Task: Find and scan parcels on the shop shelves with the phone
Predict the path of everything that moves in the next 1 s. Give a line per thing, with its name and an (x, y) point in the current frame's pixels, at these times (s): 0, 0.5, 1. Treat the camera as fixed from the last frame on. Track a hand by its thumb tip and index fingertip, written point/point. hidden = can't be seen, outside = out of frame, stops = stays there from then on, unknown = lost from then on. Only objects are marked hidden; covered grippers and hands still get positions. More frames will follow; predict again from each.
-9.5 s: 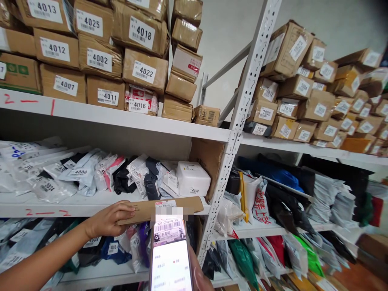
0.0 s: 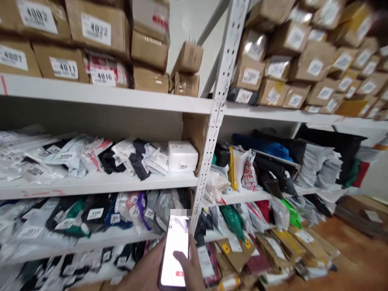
smartphone: (176, 251) (155, 253) (142, 257)
right hand: (178, 251)/(183, 232) (156, 247)/(163, 230) (151, 257)/(151, 238)

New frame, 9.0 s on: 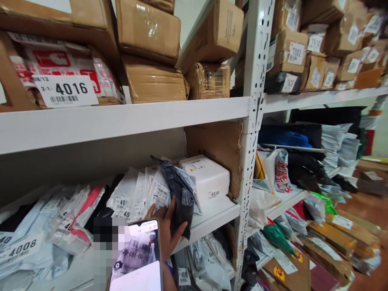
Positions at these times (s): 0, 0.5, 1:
dark gray plastic mailer bag: hidden (178, 195) (153, 187)

